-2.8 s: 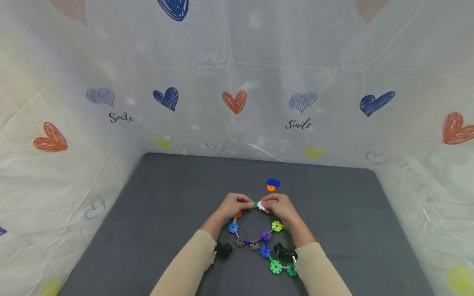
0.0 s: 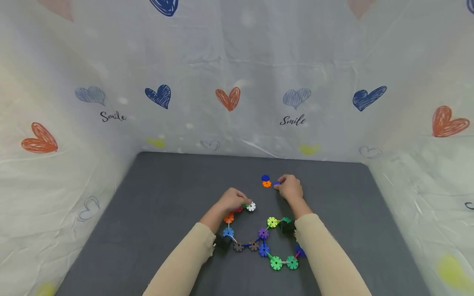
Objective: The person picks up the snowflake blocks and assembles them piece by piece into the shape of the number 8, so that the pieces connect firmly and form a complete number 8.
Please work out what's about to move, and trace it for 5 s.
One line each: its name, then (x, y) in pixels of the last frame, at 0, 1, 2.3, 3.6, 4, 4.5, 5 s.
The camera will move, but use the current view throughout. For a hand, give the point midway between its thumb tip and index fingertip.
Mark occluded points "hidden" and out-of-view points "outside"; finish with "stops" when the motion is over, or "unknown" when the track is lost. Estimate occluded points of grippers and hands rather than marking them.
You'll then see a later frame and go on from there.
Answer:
blue snowflake block: (276, 183) (258, 207) hidden (253, 205) (255, 210) (257, 213) (257, 214)
left hand: (248, 205) (249, 201) (248, 208) (247, 202) (249, 203) (255, 211) (254, 214)
right hand: (275, 184) (254, 207) (250, 209) (251, 208) (259, 199) (263, 189) (266, 188)

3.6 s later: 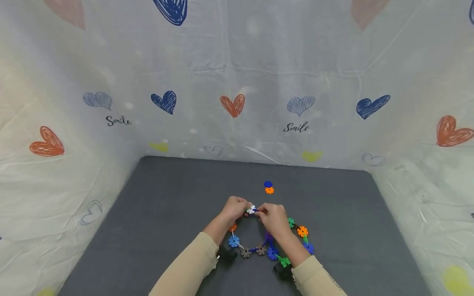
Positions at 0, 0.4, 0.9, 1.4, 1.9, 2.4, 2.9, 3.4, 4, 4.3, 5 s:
orange snowflake block: (270, 190) (270, 190) (269, 191) (270, 191) (265, 212) (262, 215) stops
left hand: (250, 207) (252, 209) (258, 217) (257, 220) (253, 214) (252, 212) stops
right hand: (254, 213) (262, 205) (266, 195) (269, 194) (264, 210) stops

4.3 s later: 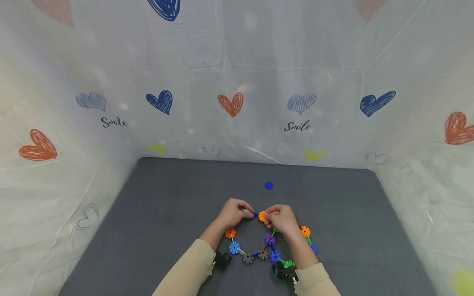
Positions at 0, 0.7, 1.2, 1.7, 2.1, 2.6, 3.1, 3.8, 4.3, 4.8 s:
right hand: (263, 215) (262, 213) (261, 211) (260, 212) (260, 214) (261, 211) (262, 209) (260, 202) (266, 189) (268, 192)

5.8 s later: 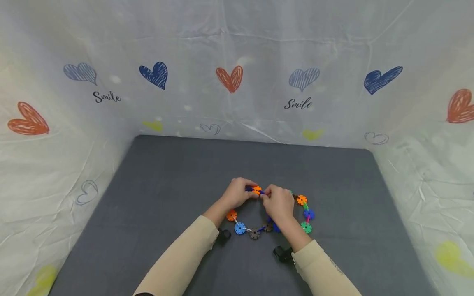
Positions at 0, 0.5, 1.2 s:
right hand: (261, 196) (269, 217) unknown

